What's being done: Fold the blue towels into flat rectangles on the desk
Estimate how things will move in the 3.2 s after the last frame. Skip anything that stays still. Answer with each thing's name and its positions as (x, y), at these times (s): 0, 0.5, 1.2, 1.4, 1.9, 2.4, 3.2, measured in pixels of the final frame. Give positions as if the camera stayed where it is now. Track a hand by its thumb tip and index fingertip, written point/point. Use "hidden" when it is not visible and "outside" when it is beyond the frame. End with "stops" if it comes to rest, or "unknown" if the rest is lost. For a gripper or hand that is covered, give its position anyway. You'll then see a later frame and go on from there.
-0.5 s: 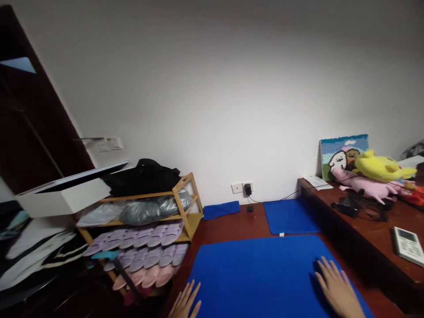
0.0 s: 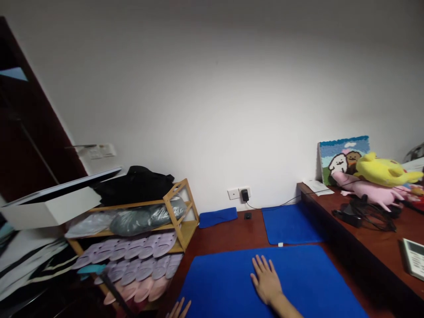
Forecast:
right hand: (251, 273)/(253, 258) (312, 261)/(314, 248) (313, 263)/(314, 252) (271, 259)/(274, 247) (304, 259)/(308, 247) (315, 256)/(318, 245) (317, 262)/(319, 248)

